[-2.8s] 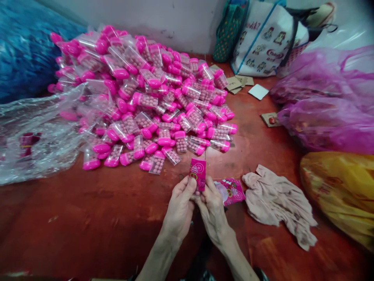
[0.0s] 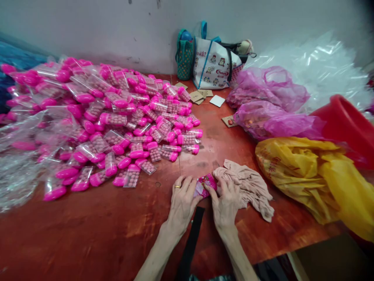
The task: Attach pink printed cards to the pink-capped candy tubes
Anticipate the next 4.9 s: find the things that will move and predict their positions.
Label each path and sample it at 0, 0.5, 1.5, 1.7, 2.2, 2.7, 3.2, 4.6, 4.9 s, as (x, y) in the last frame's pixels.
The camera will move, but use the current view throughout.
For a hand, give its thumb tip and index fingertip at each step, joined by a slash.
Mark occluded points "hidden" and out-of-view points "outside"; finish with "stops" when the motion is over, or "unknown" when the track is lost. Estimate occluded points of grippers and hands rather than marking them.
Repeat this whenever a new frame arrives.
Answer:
pink printed card sleeve: (205, 185) (199, 189) (195, 192) (187, 184) (177, 180) (172, 182) (174, 187) (172, 182) (169, 182)
left hand: (199, 194)/(200, 180) (193, 197)/(192, 183) (197, 199)/(195, 196) (190, 185)/(186, 184) (179, 182)/(176, 179) (173, 181)/(168, 173) (165, 181)/(167, 190) (166, 181)/(171, 183) (162, 180)/(165, 184)
right hand: (209, 184)/(216, 176) (212, 184)/(208, 184) (196, 187)/(198, 200) (189, 192)/(192, 178) (182, 188)/(186, 202) (179, 188)/(181, 198) (179, 190)/(179, 190) (180, 185)/(178, 194) (177, 187)/(179, 191)

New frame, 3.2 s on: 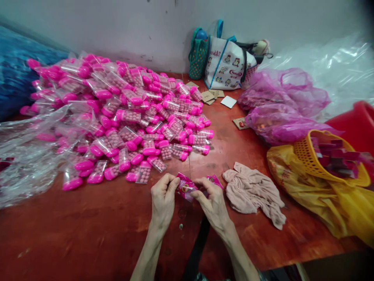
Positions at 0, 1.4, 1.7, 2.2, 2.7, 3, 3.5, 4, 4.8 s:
pink printed card sleeve: (186, 186) (185, 181) (182, 181) (181, 183) (181, 180) (187, 179) (171, 179) (148, 181) (152, 176)
pink-capped candy tube: (157, 164) (157, 164) (157, 164) (157, 164) (157, 164) (157, 164) (157, 164) (157, 164) (176, 182)
left hand: (178, 180)/(180, 189) (179, 180)/(183, 182) (175, 179)/(178, 182) (173, 177)/(179, 177) (179, 184)/(180, 172) (183, 184)/(185, 182) (169, 179)/(166, 176) (136, 178)/(134, 179) (142, 177)/(140, 177)
right hand: (191, 189)/(192, 189) (192, 185)/(190, 194) (189, 186)/(191, 190) (186, 187)/(191, 181) (189, 185)/(185, 192) (193, 182)/(187, 182) (177, 187)/(172, 187) (162, 166)/(160, 161) (175, 187)/(175, 194)

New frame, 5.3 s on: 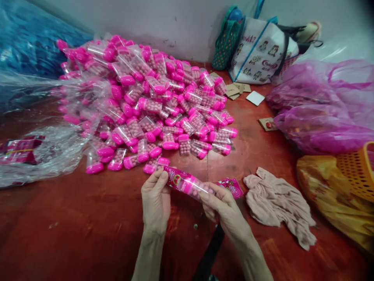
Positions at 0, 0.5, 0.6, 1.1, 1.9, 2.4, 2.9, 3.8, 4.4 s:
pink printed card sleeve: (177, 179) (174, 172) (174, 172) (175, 171) (205, 166) (207, 169) (209, 168) (221, 169) (217, 169)
pink-capped candy tube: (197, 189) (193, 186) (192, 185) (188, 188) (196, 184) (196, 185) (197, 184) (203, 182) (204, 180)
left hand: (167, 173)/(164, 172) (181, 173)/(185, 169) (179, 173)/(186, 170) (190, 175)/(192, 179) (209, 194)/(205, 190) (209, 195)/(199, 177) (209, 191)/(199, 172) (206, 186)/(203, 177) (205, 184)/(205, 187)
right hand: (201, 192)/(196, 194) (192, 192)/(189, 194) (191, 192)/(187, 193) (186, 195)/(183, 190) (202, 176)/(199, 179) (202, 176)/(199, 179) (200, 180)/(199, 181) (210, 172)/(209, 174) (207, 176)/(204, 177)

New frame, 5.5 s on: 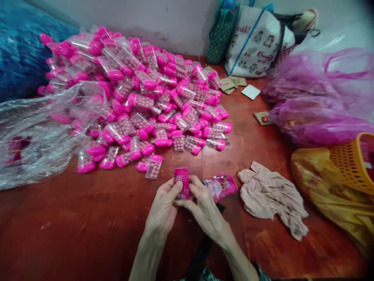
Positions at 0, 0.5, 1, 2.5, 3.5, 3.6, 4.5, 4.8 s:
pink printed card sleeve: (182, 182) (31, 270) hidden hidden hidden hidden hidden hidden
pink-capped candy tube: (182, 192) (48, 277) hidden hidden hidden hidden hidden hidden
pink printed card sleeve: (221, 187) (221, 187) (221, 186) (215, 184) (198, 176) (196, 177) (191, 178) (191, 179)
left hand: (187, 182)/(190, 178) (112, 237)/(122, 219) unknown
right hand: (179, 201)/(176, 189) (216, 196)/(217, 186) (230, 196)/(228, 190) (216, 185)/(212, 190) (199, 191)/(201, 200) (194, 194)/(198, 197) (197, 188)/(198, 200) (199, 187)/(205, 205)

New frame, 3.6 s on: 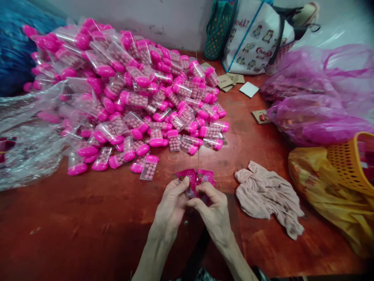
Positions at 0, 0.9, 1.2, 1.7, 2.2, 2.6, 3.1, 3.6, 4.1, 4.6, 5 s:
pink printed card sleeve: (188, 180) (185, 182) (185, 184) (183, 182) (187, 181) (180, 178) (183, 183) (164, 176) (156, 175) (150, 174) (149, 175)
pink-capped candy tube: (189, 146) (189, 146) (189, 146) (189, 146) (189, 146) (189, 146) (189, 146) (189, 146) (186, 147) (179, 170) (186, 167)
left hand: (194, 178)/(194, 181) (191, 179)/(188, 181) (192, 179)/(189, 183) (186, 176)/(183, 179) (188, 178)/(187, 177) (177, 173)/(175, 173) (182, 175)/(185, 173) (160, 169)/(161, 168) (150, 168)/(151, 166) (144, 168)/(145, 167) (143, 168)/(144, 167)
right hand: (189, 196)/(193, 198) (192, 190)/(193, 202) (194, 188)/(199, 206) (196, 183)/(194, 193) (203, 181)/(203, 197) (203, 185)/(200, 184) (188, 193)/(182, 192) (199, 170)/(193, 172) (188, 157)/(184, 157) (183, 170)/(174, 170) (181, 170)/(187, 161)

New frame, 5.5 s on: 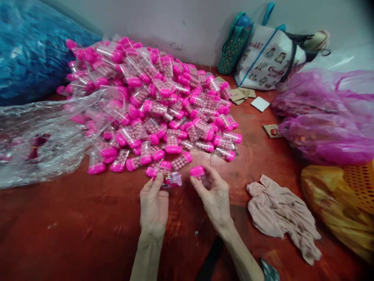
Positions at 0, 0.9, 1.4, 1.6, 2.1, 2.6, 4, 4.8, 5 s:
pink printed card sleeve: (169, 180) (180, 185) (182, 189) (182, 189) (185, 190) (187, 191) (181, 178) (179, 178) (179, 180)
pink-capped candy tube: (202, 176) (205, 191) (204, 194) (204, 194) (209, 199) (209, 197) (204, 187) (203, 189) (201, 193)
left hand: (163, 173)/(163, 171) (182, 183)/(183, 177) (183, 181)/(188, 177) (183, 181)/(188, 177) (186, 183)/(190, 176) (188, 186)/(193, 184) (194, 182)/(194, 179) (195, 186)/(194, 181) (195, 187)/(193, 182)
right hand: (194, 179)/(196, 167) (197, 199)/(195, 186) (198, 198)/(194, 187) (199, 197)/(194, 189) (203, 204)/(195, 190) (202, 204)/(196, 186) (196, 192)/(198, 184) (197, 194)/(198, 176) (195, 200)/(197, 177)

